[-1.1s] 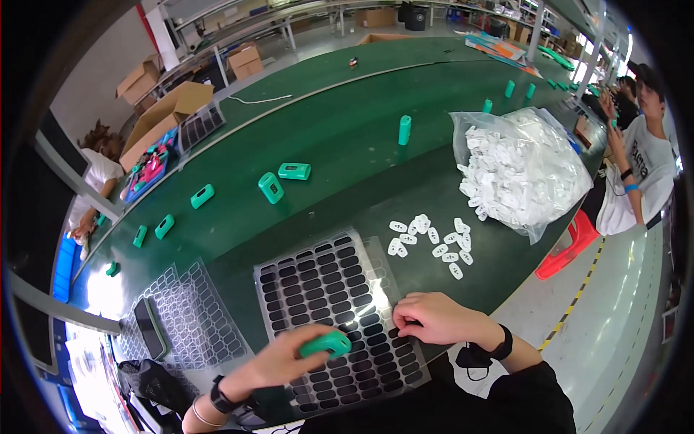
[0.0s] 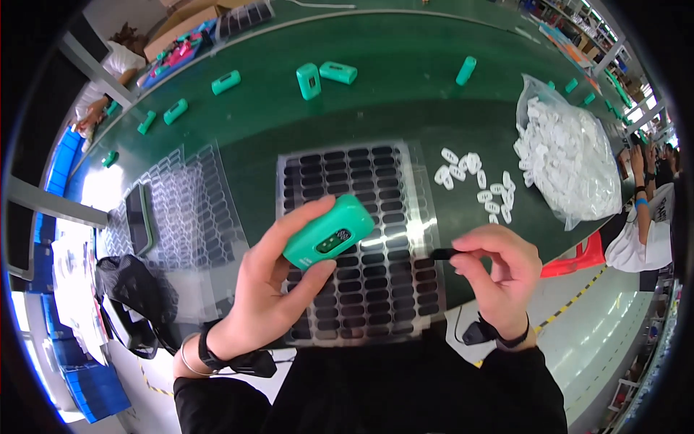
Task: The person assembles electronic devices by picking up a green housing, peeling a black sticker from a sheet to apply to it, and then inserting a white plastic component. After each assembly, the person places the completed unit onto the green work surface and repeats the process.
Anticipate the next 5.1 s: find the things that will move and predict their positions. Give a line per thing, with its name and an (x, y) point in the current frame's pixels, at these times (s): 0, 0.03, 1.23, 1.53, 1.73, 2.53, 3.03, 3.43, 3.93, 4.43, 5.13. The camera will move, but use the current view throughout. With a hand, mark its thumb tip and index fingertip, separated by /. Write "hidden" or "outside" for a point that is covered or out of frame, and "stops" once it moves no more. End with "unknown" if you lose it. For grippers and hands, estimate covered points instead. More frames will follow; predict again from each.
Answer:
green plastic housing: (329, 232) (333, 232) (413, 257) (366, 208) (368, 223) (356, 224) (363, 221) (360, 222) (365, 225) (365, 221) (361, 221)
black oval sticker: (442, 254) (435, 258) (411, 264) hidden hidden hidden hidden hidden hidden hidden hidden
small white plastic component: hidden hidden hidden (482, 164) (460, 151) (425, 234) (417, 231) (416, 229) (414, 231) (413, 231) (408, 231)
left hand: (331, 268)/(324, 206) (333, 268)/(328, 208) (392, 261)/(398, 234) (352, 229)/(374, 199) (356, 235)/(375, 203) (357, 238)/(363, 208) (364, 232)/(369, 211) (362, 233)/(366, 212) (366, 235)/(375, 214) (370, 234)/(374, 210) (363, 234)/(365, 208)
right hand: (454, 260)/(460, 246) (445, 261)/(449, 247) (433, 264)/(438, 232) (468, 173)/(472, 158) (450, 182)/(451, 167) (420, 237)/(423, 230) (412, 236)/(414, 228) (414, 236)/(414, 225) (412, 234)/(414, 224) (407, 237)/(409, 229) (408, 240)/(407, 227)

